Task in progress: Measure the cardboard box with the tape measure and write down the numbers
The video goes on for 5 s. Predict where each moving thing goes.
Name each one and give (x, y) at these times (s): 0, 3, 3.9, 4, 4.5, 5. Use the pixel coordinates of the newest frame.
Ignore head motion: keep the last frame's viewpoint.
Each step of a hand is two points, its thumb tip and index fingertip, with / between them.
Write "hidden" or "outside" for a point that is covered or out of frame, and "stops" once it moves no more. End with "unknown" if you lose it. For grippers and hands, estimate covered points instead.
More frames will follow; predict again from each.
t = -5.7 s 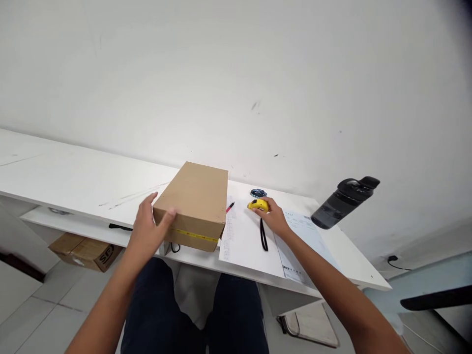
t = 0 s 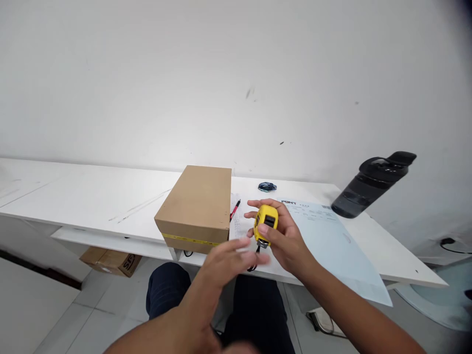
yellow tape measure: (266, 223) (250, 214) (243, 156) (239, 158) (229, 157) (242, 153)
left hand: (258, 314)/(247, 256) (245, 271)/(242, 246) (218, 267)/(217, 269) (220, 261)/(221, 267) (223, 229)/(230, 222) (215, 246)/(211, 227)
right hand: (256, 225)/(258, 206) (243, 226)/(244, 192) (231, 162)/(238, 148) (230, 158)/(237, 147) (222, 164)/(227, 149) (230, 162)/(240, 140)

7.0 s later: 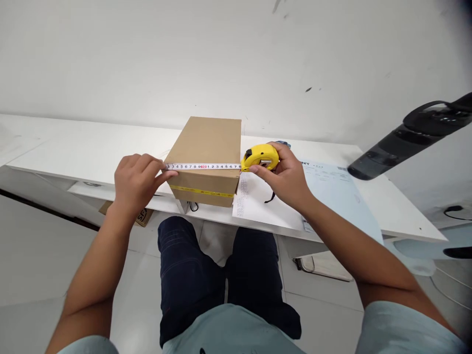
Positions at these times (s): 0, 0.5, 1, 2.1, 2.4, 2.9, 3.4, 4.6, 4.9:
yellow tape measure: (260, 158) (247, 199) (236, 239) (257, 204) (257, 203) (257, 202) (257, 202) (258, 203) (253, 205)
red and black pen: (244, 164) (244, 164) (244, 164) (273, 167) (268, 164) (269, 165) (269, 165) (271, 165) (266, 166)
left hand: (174, 173)/(164, 169) (215, 221)/(211, 212) (238, 260)/(233, 236) (265, 211)/(257, 200) (263, 208)/(255, 199) (264, 208)/(255, 199) (263, 207)/(254, 199) (263, 209)/(254, 199) (260, 210)/(251, 201)
right hand: (250, 167)/(258, 148) (237, 217)/(241, 189) (241, 253)/(230, 230) (252, 161)/(254, 165) (247, 164)/(255, 173) (248, 164)/(255, 174) (249, 165)/(255, 174) (253, 165)/(259, 173) (249, 163)/(254, 175)

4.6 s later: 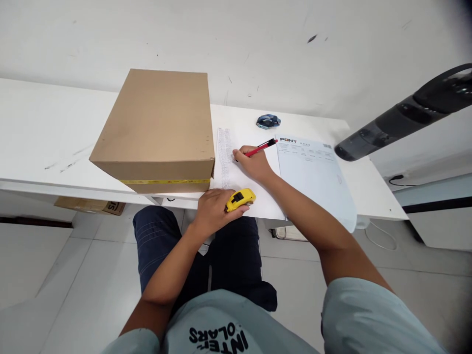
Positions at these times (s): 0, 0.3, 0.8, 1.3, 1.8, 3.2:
brown cardboard box with yellow tape: (159, 132) (159, 132) (159, 132) (159, 132) (124, 129) (83, 145)
yellow tape measure: (240, 200) (235, 203) (237, 247) (300, 232) (308, 216) (232, 105)
red and black pen: (256, 150) (250, 153) (238, 165) (251, 177) stops
left hand: (247, 207)/(236, 194) (243, 209)/(233, 197) (246, 277)/(238, 233) (264, 246)/(262, 169) (126, 130)/(98, 105) outside
right hand: (234, 150)/(241, 161) (230, 149)/(236, 163) (239, 157)/(230, 145) (298, 253)/(287, 214) (311, 216)/(301, 202) (214, 111)/(231, 92)

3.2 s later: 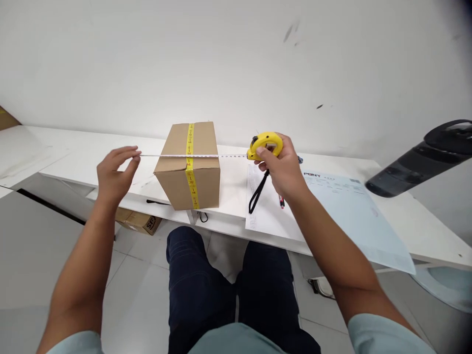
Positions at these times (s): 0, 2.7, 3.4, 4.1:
yellow tape measure: (265, 147) (207, 177) (208, 175) (263, 261)
right hand: (255, 150)/(265, 140) (194, 184)/(194, 157) (203, 175)/(200, 158) (257, 258)/(269, 243)

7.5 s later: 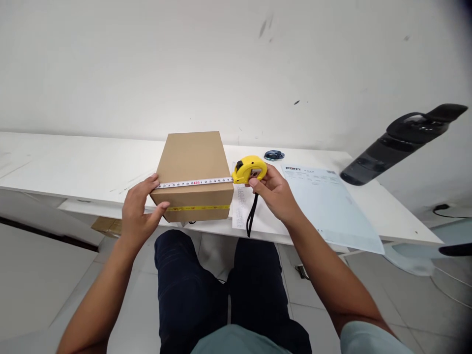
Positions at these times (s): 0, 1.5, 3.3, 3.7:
brown cardboard box with yellow tape: (192, 176) (190, 174) (196, 165) (193, 165)
yellow tape measure: (249, 170) (240, 166) (245, 168) (247, 169)
red and black pen: (265, 190) (265, 190) (274, 180) (276, 180)
left hand: (168, 201)/(160, 182) (164, 193)/(157, 178) (181, 202)/(158, 180) (180, 205)/(154, 182)
right hand: (250, 180)/(250, 164) (260, 171)/(267, 161) (250, 178)/(260, 186) (251, 178)/(261, 186)

